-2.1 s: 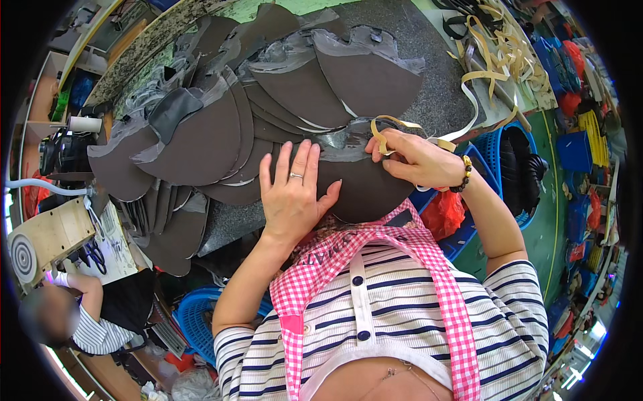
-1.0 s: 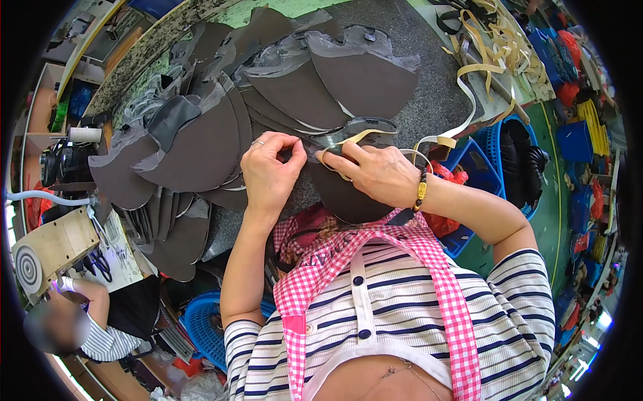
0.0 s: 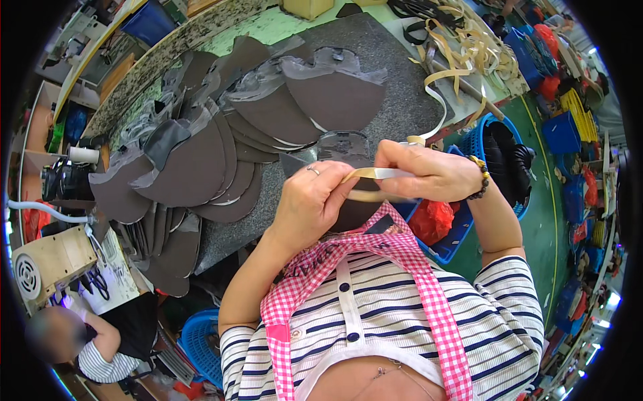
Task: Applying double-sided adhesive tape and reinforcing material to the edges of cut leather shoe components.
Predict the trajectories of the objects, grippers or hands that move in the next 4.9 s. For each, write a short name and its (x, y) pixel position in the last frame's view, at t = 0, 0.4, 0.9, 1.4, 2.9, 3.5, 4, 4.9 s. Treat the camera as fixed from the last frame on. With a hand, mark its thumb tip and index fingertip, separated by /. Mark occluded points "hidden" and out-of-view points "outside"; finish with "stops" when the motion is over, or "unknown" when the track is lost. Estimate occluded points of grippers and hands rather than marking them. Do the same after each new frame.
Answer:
dark brown leather shoe piece with black tab: (352, 195) (352, 195) (345, 187) (344, 190) (360, 174) (363, 178) (375, 180) (363, 187)
white double-sided tape strip with tan backing: (370, 173) (465, 208) (353, 148) (348, 147) (346, 97) (345, 106) (356, 125) (390, 176)
left hand: (350, 185)/(355, 169) (381, 208)/(380, 180) (333, 159)/(331, 135) (328, 148)/(331, 140) (342, 173)/(345, 138) (345, 184)/(349, 136) (375, 187)/(364, 146) (338, 170)/(346, 149)
right hand: (385, 190)/(388, 179) (536, 210)/(526, 208) (348, 151)/(343, 147) (346, 153)/(348, 146) (342, 117)/(342, 93) (341, 120)/(338, 96) (359, 129)/(354, 107) (395, 171)/(363, 153)

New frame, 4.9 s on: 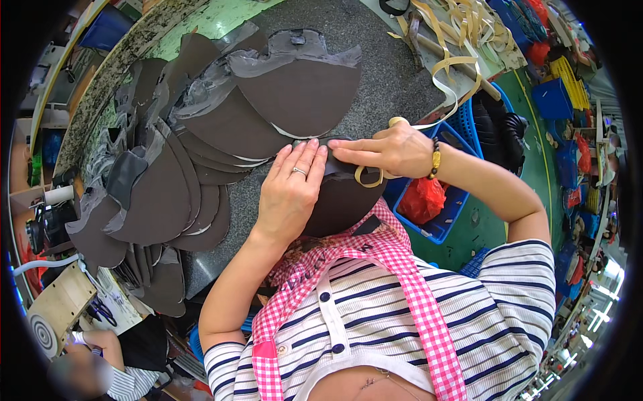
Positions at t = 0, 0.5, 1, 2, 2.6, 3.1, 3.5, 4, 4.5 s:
dark brown leather shoe piece with black tab: (342, 192) (338, 185) (289, 161) (274, 157) stops
white double-sided tape strip with tan backing: (372, 174) (404, 10) hidden hidden hidden hidden hidden hidden hidden
yellowed plastic glue pot: outside outside outside (269, 7) (263, 5) (262, 1) (257, 1) (246, 6) (245, 5)
left hand: (311, 176)/(319, 151) (319, 149)/(302, 133) (253, 120)/(255, 93) (230, 141)/(222, 141) (224, 135)/(215, 132) (222, 133)/(217, 135) (221, 133)/(215, 137) (273, 18)/(235, 26) (274, 34)/(236, 32)
right hand: (377, 166)/(338, 152) (403, 28)/outside outside outside outside outside outside outside outside

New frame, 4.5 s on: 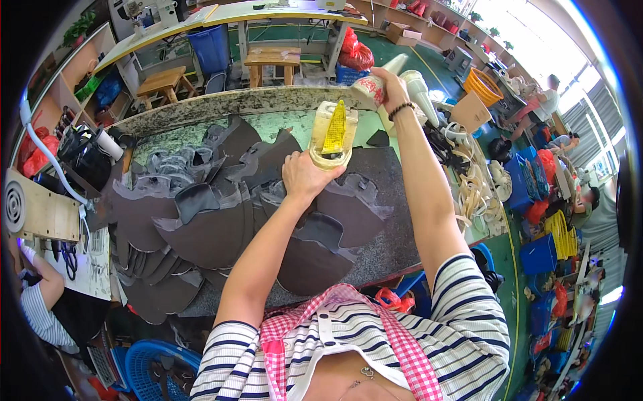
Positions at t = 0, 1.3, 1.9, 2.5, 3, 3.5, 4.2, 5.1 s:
dark brown leather shoe piece with black tab: (314, 258) (313, 259) (312, 263) (306, 261) (310, 269) (204, 222) stops
yellowed plastic glue pot: (333, 137) (330, 143) (330, 143) (330, 143) (330, 143) (330, 143) (336, 134) (343, 112)
cone-shaped cap with red lettering: (378, 82) (391, 151) (391, 151) (391, 151) (391, 151) (392, 146) (349, 112) (356, 79)
yellow glue brush: (336, 129) (307, 212) (317, 123) (327, 131) (327, 131) (327, 131) hidden hidden
left hand: (341, 172)/(317, 154) (287, 261)/(286, 250) (285, 239)/(279, 233) (281, 222)/(271, 212) (280, 278)/(284, 244) (261, 197)/(251, 180) (320, 162)/(320, 157) (297, 221)/(300, 200)
right hand: (373, 73)/(377, 78) (306, 219)/(306, 210) (312, 123)/(315, 122) (316, 235)/(324, 213) (317, 259)/(312, 232) (385, 136)/(400, 134) (337, 106)/(350, 101) (337, 98)/(355, 71)

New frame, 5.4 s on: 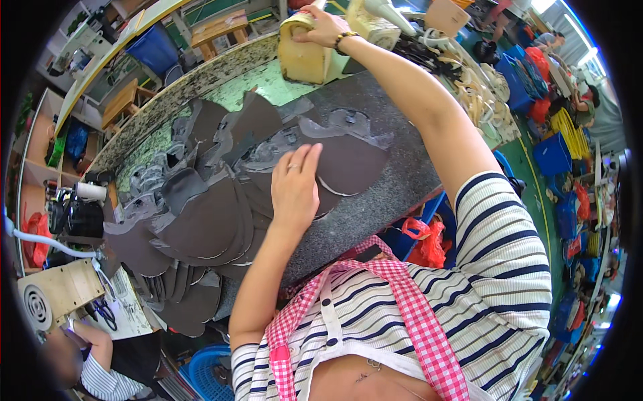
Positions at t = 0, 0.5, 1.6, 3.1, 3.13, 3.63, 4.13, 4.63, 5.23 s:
dark brown leather shoe piece with black tab: (349, 158) (357, 149) (337, 226) (337, 226) (337, 226) (344, 222) (352, 252) stops
white double-sided tape strip with tan backing: hidden (445, 109) (385, 207) (353, 254) (351, 254) (407, 237) (352, 214) stops
left hand: (308, 176)/(313, 152) (321, 171)/(333, 153) (371, 195)/(367, 179) (329, 259)/(332, 234) (330, 261)/(331, 236) (320, 191)/(308, 162) (344, 233)/(343, 202) (337, 222)/(331, 209) (338, 216)/(335, 203)
right hand: (294, 38)/(301, 14) (446, 96)/(445, 94) (382, 259)/(383, 252) (371, 251)/(358, 257) (370, 250)/(357, 257) (414, 242)/(410, 236) (354, 222)/(343, 215) (362, 211)/(363, 206) (366, 209)/(375, 201)

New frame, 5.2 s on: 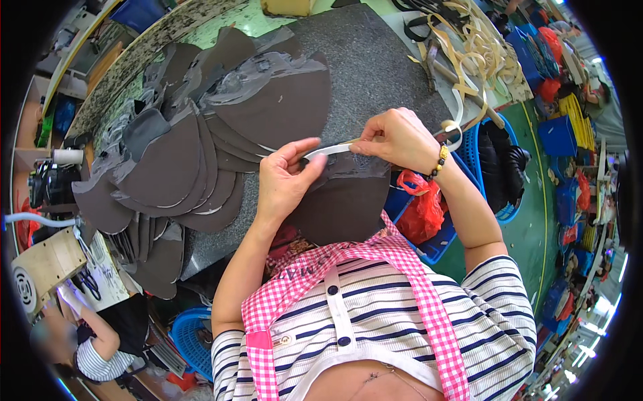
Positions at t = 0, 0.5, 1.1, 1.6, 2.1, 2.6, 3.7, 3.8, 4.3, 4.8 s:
dark brown leather shoe piece with black tab: (340, 203) (346, 211) (358, 206) (358, 201) (354, 205) (354, 201) (171, 165) stops
dark brown leather shoe piece with black tab: (276, 107) (276, 107) (276, 107) (276, 107) (276, 107) (276, 107) (330, 151) (322, 192) (331, 207) (324, 196)
white double-sided tape strip with tan backing: (340, 148) (357, 131) (367, 102) (389, 139) (369, 179) (376, 129) (423, 104) (400, 115) (347, 169) (373, 164)
left hand: (322, 155)/(321, 140) (340, 170)/(326, 169) (359, 187)/(359, 155) (346, 177)/(351, 155) (332, 174)/(340, 155) (338, 160)/(324, 149) (296, 115)/(277, 91) (292, 156)/(282, 136) (319, 174)/(324, 141) (295, 159)/(279, 128)
right hand: (358, 149)/(369, 142) (357, 141)/(365, 135) (360, 123)/(366, 107) (378, 162)/(380, 109) (384, 176)/(355, 156) (365, 153)/(373, 143) (432, 145)/(416, 98) (407, 133)/(397, 127) (350, 189)/(359, 184) (374, 170)/(362, 163)

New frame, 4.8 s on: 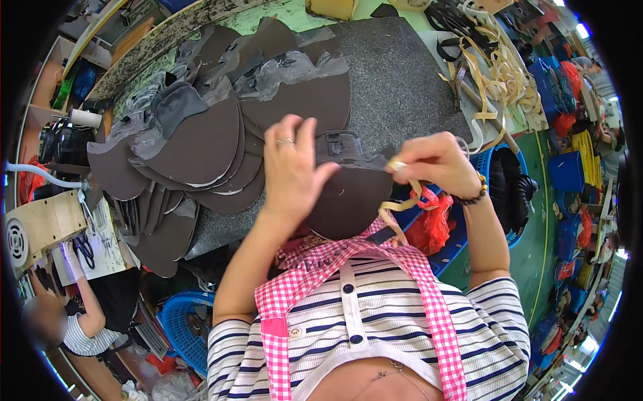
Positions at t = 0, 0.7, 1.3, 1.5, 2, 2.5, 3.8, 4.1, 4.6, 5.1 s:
dark brown leather shoe piece with black tab: (347, 192) (345, 199) (352, 199) (360, 202) (371, 200) (363, 196) (321, 176) (271, 160) (188, 135) (188, 135)
dark brown leather shoe piece with black tab: (301, 97) (301, 97) (301, 97) (301, 97) (301, 97) (301, 97) (301, 97) (301, 97) (349, 120) (346, 203)
white double-sided tape strip with tan backing: (398, 167) (340, 151) (363, 147) (375, 129) (387, 105) (408, 132) (419, 135) (428, 120) (502, 134) (343, 157)
left hand: (321, 154)/(312, 121) (331, 154)/(336, 132) (341, 150)/(334, 149) (350, 161)/(342, 160) (379, 188)/(379, 152) (346, 150)/(353, 121) (295, 140)/(285, 128) (251, 81)/(225, 64) (318, 86)/(305, 64) (335, 167)/(336, 140)
right hand: (399, 173)/(388, 165) (340, 156)/(345, 149) (368, 150)/(381, 144) (371, 135)/(378, 136) (380, 123)/(387, 109) (386, 167)/(407, 118) (429, 143)/(417, 137) (429, 155)/(432, 153) (512, 151)/(507, 160) (350, 159)/(344, 154)

